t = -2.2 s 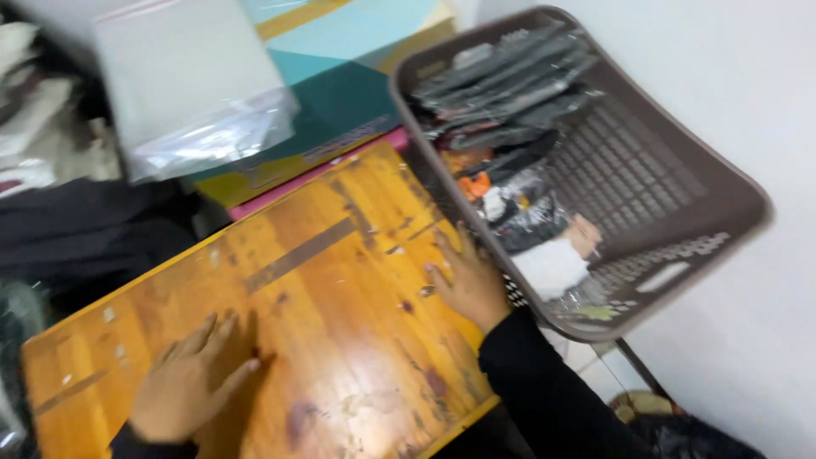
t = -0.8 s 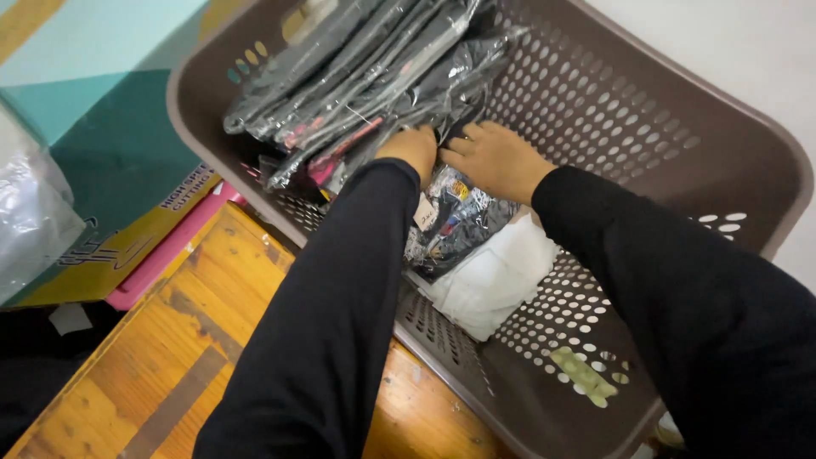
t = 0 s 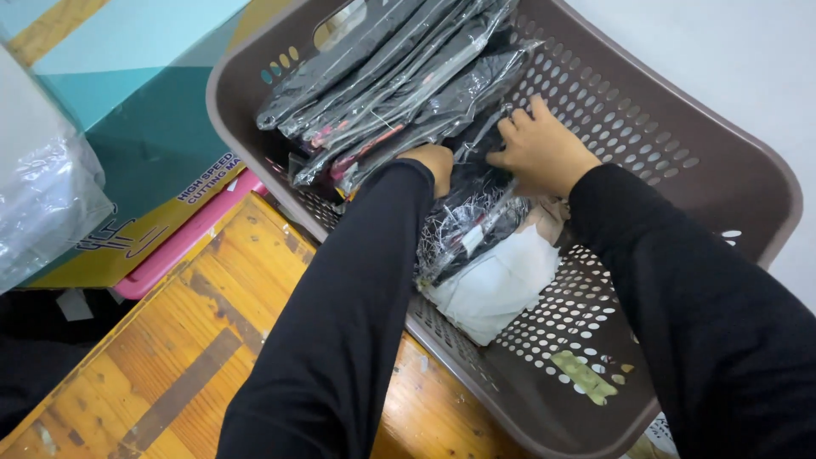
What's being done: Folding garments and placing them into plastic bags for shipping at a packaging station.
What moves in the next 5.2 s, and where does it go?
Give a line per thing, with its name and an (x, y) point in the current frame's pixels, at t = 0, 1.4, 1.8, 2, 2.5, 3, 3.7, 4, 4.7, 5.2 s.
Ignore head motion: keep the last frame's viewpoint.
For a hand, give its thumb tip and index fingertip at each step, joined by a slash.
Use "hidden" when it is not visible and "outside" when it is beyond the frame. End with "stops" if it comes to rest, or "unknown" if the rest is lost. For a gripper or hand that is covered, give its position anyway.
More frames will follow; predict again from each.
black T-shirt with cartoon print: (337, 61) (337, 61) (337, 61) (337, 61) (337, 61) (337, 61) (337, 61) (337, 61) (435, 100) (427, 118)
clear plastic garment bag: (337, 61) (337, 61) (337, 61) (337, 61) (337, 61) (337, 61) (337, 61) (337, 61) (435, 100) (427, 118)
bagged black shirt with orange print: hidden hidden (385, 56) (385, 56) (385, 56) (385, 56) (385, 56) (385, 56) (457, 127) (483, 133)
bagged dark garment: (398, 92) (398, 92) (398, 92) (398, 92) (398, 92) (398, 92) (472, 98) (472, 141) (470, 172) (467, 192)
bagged black shirt with pink print: (408, 112) (408, 112) (408, 112) (408, 112) (406, 108) (471, 138) (466, 175) (461, 201) (456, 214) (461, 224)
bagged black garment: (453, 108) (453, 108) (475, 102) (500, 146) (486, 161) (479, 187) (479, 192) (467, 223) (466, 235) (475, 240)
bagged black shirt with white pattern: (465, 219) (473, 220) (477, 238) (477, 238) (477, 238) (477, 238) (477, 238) (477, 238) hidden hidden
left hand: (434, 187)/(438, 180) (452, 183)/(445, 179) (443, 135)/(441, 135) (472, 176)/(466, 172) (435, 102)/(421, 95) (452, 108)/(450, 97) (469, 138)/(448, 108) (424, 140)/(406, 131) (424, 160)/(423, 136) (451, 201)/(444, 139)
right hand: (516, 185)/(501, 157) (497, 166)/(494, 162) (516, 159)/(520, 160) (514, 145)/(494, 119) (513, 161)/(519, 168) (502, 148)/(515, 154) (484, 145)/(495, 149) (514, 184)/(516, 184) (515, 189)/(509, 191) (518, 198)/(513, 193)

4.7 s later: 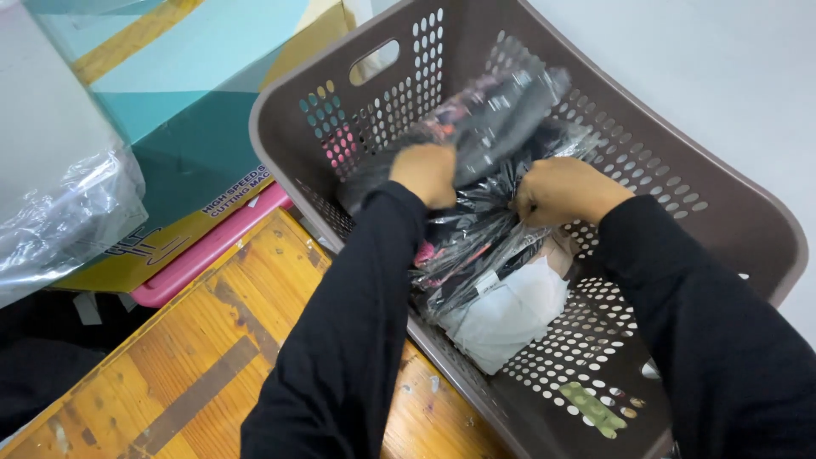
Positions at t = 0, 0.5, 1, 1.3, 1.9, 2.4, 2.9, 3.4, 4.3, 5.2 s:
black T-shirt with cartoon print: (459, 134) (448, 150) (444, 150) (449, 151) (449, 152) (485, 121) (108, 403) outside outside outside
clear plastic garment bag: (459, 134) (448, 150) (443, 151) (447, 152) (447, 152) (467, 124) hidden outside outside outside
bagged black shirt with orange print: (478, 159) (502, 166) (501, 165) (503, 166) (502, 166) (468, 153) stops
bagged dark garment: (491, 201) (486, 219) (483, 221) (485, 218) (485, 218) (484, 224) (484, 224) hidden hidden hidden
bagged black shirt with pink print: (474, 240) (479, 249) (476, 248) (478, 248) (478, 248) (495, 253) (495, 253) hidden hidden hidden
bagged black garment: (482, 261) (490, 266) (487, 265) (487, 267) (486, 266) (517, 272) (517, 272) hidden hidden hidden
left hand: (444, 188)/(444, 165) (467, 228)/(463, 169) (494, 215)/(462, 167) (478, 186)/(459, 181) (469, 172)/(450, 132) (414, 125)/(411, 125) outside outside outside outside
right hand: (531, 220)/(525, 221) (533, 228)/(528, 224) (532, 227)/(526, 222) (530, 228)/(525, 223) (530, 229)/(521, 226) (520, 156)/(578, 62) (452, 92)/(479, 27) (152, 435)/(183, 433) (262, 411)/(262, 411) outside/(246, 428)

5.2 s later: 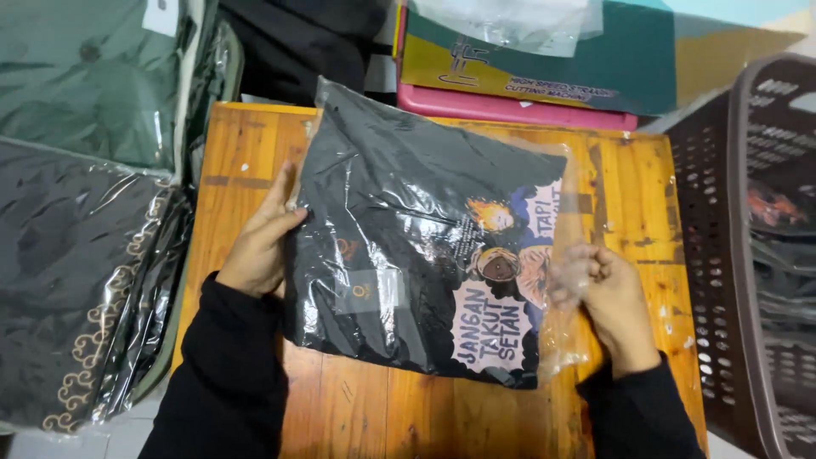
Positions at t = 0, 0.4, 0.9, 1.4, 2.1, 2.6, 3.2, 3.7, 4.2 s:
black T-shirt with cartoon print: (427, 249) (433, 253) (556, 251) (591, 282) (519, 280) stops
clear plastic garment bag: (433, 245) (432, 243) (365, 230) (334, 236) (362, 228) (226, 382) outside (74, 345) hidden
left hand: (298, 212)/(285, 164) (322, 209)/(309, 159) (234, 198)/(212, 145) (238, 192)/(189, 151) (373, 262)/(357, 193) outside/(124, 416) outside (117, 332)/(77, 331) (147, 318)/(116, 322)
right hand: (556, 275)/(568, 247) (519, 273)/(540, 261) (653, 255)/(667, 243) (475, 340)/(492, 262) (370, 252)/(375, 181) (290, 339)/(270, 320) outside (142, 422)/(122, 410) (113, 443)/(112, 432)

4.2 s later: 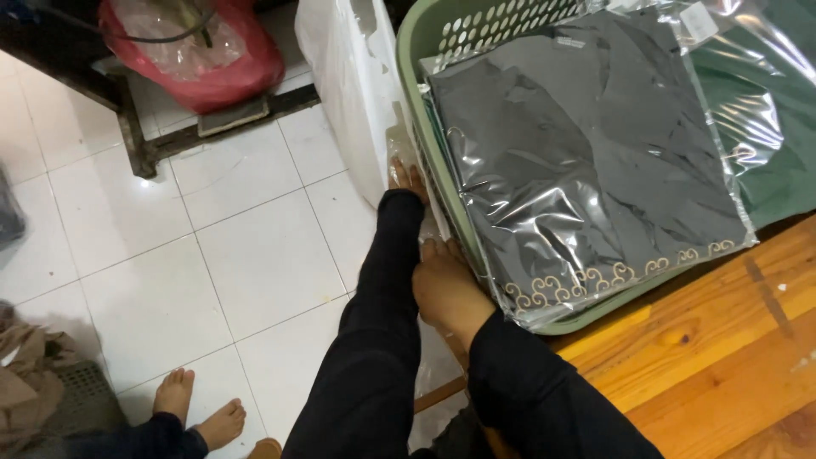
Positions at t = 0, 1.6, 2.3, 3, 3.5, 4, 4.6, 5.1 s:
right hand: (427, 296)/(429, 286) outside outside outside outside outside outside outside

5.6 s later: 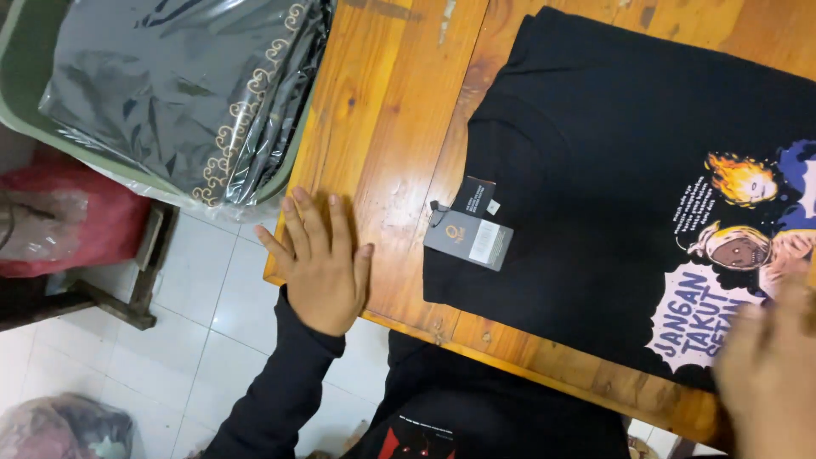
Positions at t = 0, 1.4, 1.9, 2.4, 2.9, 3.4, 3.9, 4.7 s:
black T-shirt with cartoon print: (625, 198) (660, 189) (514, 171) (534, 181) (514, 201) (518, 204) (515, 205) (505, 193)
left hand: (373, 242)/(343, 194) (385, 100)/(372, 23) (387, 136)/(361, 73) (390, 139)/(389, 85) (402, 162)/(389, 94) (492, 77)/(510, 19) (498, 73)/(500, 9) (504, 68)/(508, 17)

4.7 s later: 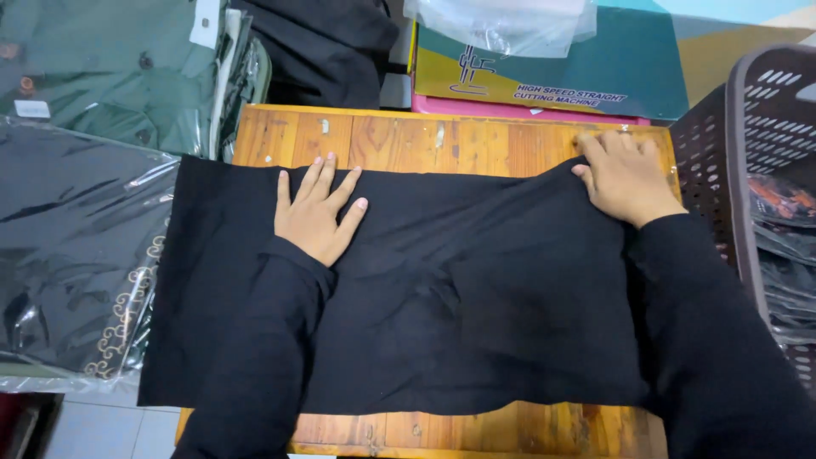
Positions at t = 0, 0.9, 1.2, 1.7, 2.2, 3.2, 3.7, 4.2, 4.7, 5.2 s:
black T-shirt with cartoon print: (402, 291) (413, 281) (415, 287) (424, 286) (453, 274) (460, 272) (469, 286) (399, 283) (374, 288) (384, 301)
left hand: (363, 202)/(359, 167) (437, 151)/(435, 153) (482, 176)/(478, 170) (597, 212)/(591, 203) (619, 144)/(591, 143) (337, 228)/(310, 231) (196, 206)/(202, 210) (34, 195)/(29, 188) (198, 216)/(196, 215) (87, 382)/(106, 367)
right hand: (578, 166)/(581, 141) (664, 210)/(677, 173) (598, 286)/(628, 307) (638, 304)/(643, 299) (639, 328)/(653, 292) (593, 333)/(599, 281) (597, 356)/(608, 302) unknown

